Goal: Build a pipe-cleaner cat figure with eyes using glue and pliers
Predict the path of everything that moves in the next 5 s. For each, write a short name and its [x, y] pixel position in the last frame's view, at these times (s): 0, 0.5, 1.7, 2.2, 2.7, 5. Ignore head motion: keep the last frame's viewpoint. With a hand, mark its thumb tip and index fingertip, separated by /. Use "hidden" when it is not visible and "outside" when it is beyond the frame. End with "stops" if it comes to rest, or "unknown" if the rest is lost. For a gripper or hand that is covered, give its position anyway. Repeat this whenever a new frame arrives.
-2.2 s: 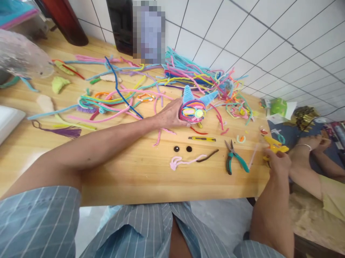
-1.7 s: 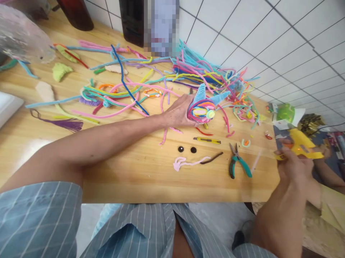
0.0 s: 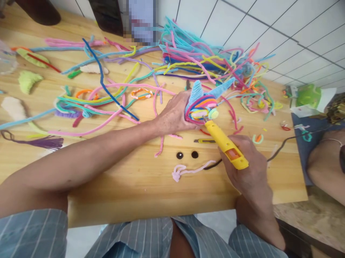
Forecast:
yellow hot glue gun: [225, 144] [224, 143] [224, 142] [224, 141] [226, 141] [294, 151]
right hand: [221, 147]/[221, 140] [222, 146]/[220, 140] [219, 146]/[221, 140] [219, 145]/[220, 140] [219, 146]/[220, 139] [286, 146]/[299, 153]

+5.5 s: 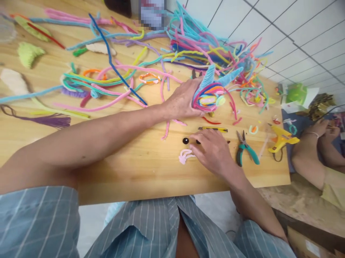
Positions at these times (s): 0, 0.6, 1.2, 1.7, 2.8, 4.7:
plain black round eye: [198, 142] [199, 141] [200, 141] [213, 110] [211, 101] [210, 101]
black round eye with white dot: [185, 141] [187, 134] [185, 131] stops
right hand: [190, 142]/[189, 139] [193, 133]/[192, 135] [200, 143]/[199, 139] [212, 112]/[212, 110] [209, 103]/[210, 99] [211, 107]/[218, 97]

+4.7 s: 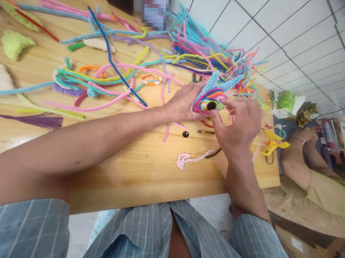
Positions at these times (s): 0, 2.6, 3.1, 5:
pipe-cleaner cat figure with blue ears: [210, 102] [202, 100] [202, 97] [203, 97]
plain black round eye: [211, 105] [198, 100] stops
left hand: [208, 117]/[212, 90] [205, 119]/[207, 89] [204, 120]/[206, 89] [201, 120]/[207, 88]
right hand: [212, 112]/[219, 102] [205, 117]/[214, 101] [202, 116]/[211, 102] unknown

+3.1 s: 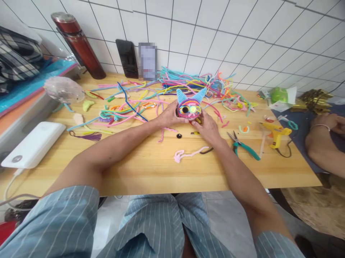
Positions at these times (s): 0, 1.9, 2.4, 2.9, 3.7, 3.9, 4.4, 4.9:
black round eye with white dot: [179, 136] [179, 136] [179, 136] [179, 136] [189, 138] stops
left hand: [190, 122]/[187, 102] [188, 123]/[187, 101] [187, 123]/[186, 101] [173, 116]/[175, 99] [194, 144]/[187, 141] [192, 143]/[185, 142] [190, 142]/[184, 141] [189, 140]/[186, 141]

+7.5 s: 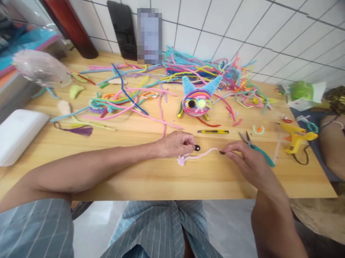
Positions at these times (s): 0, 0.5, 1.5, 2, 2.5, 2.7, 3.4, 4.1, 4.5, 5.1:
black round eye with white dot: [197, 148] [197, 141] [197, 135] [198, 139] [197, 138] [197, 137] [198, 137] [197, 136] stops
short black pipe cleaner: [223, 152] [197, 127] [198, 119] [202, 125] [206, 133] [206, 131] [206, 130] [205, 131] stops
left hand: [191, 149]/[190, 150] [194, 145]/[193, 145] [195, 137]/[193, 140] [192, 142]/[192, 143] [193, 141]/[192, 141] [193, 139]/[190, 140] [199, 140]/[190, 141] [195, 139]/[191, 139] [196, 136]/[192, 137] [194, 138]/[194, 137]
right hand: [225, 151]/[222, 152] [207, 126]/[205, 126] [197, 137]/[198, 133] [196, 139]/[198, 138] [197, 139]/[199, 132] [197, 139]/[199, 132] [198, 138]/[201, 130] [196, 139]/[197, 131] [196, 139]/[194, 131] [195, 137]/[196, 133]

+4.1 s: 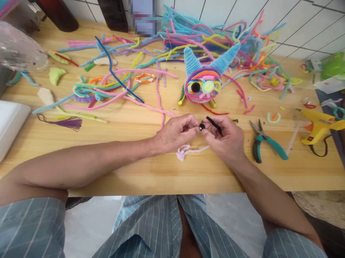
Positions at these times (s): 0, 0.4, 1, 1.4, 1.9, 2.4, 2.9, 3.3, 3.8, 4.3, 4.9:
left hand: [199, 131]/[195, 131] [202, 127]/[196, 128] [199, 129]/[198, 129] [196, 131]/[198, 129] [194, 129]/[198, 130] [200, 129]/[196, 128] [198, 133]/[198, 128] [202, 129]/[197, 126] [206, 131]/[199, 129] [206, 129]/[198, 132] [202, 130]/[196, 133]

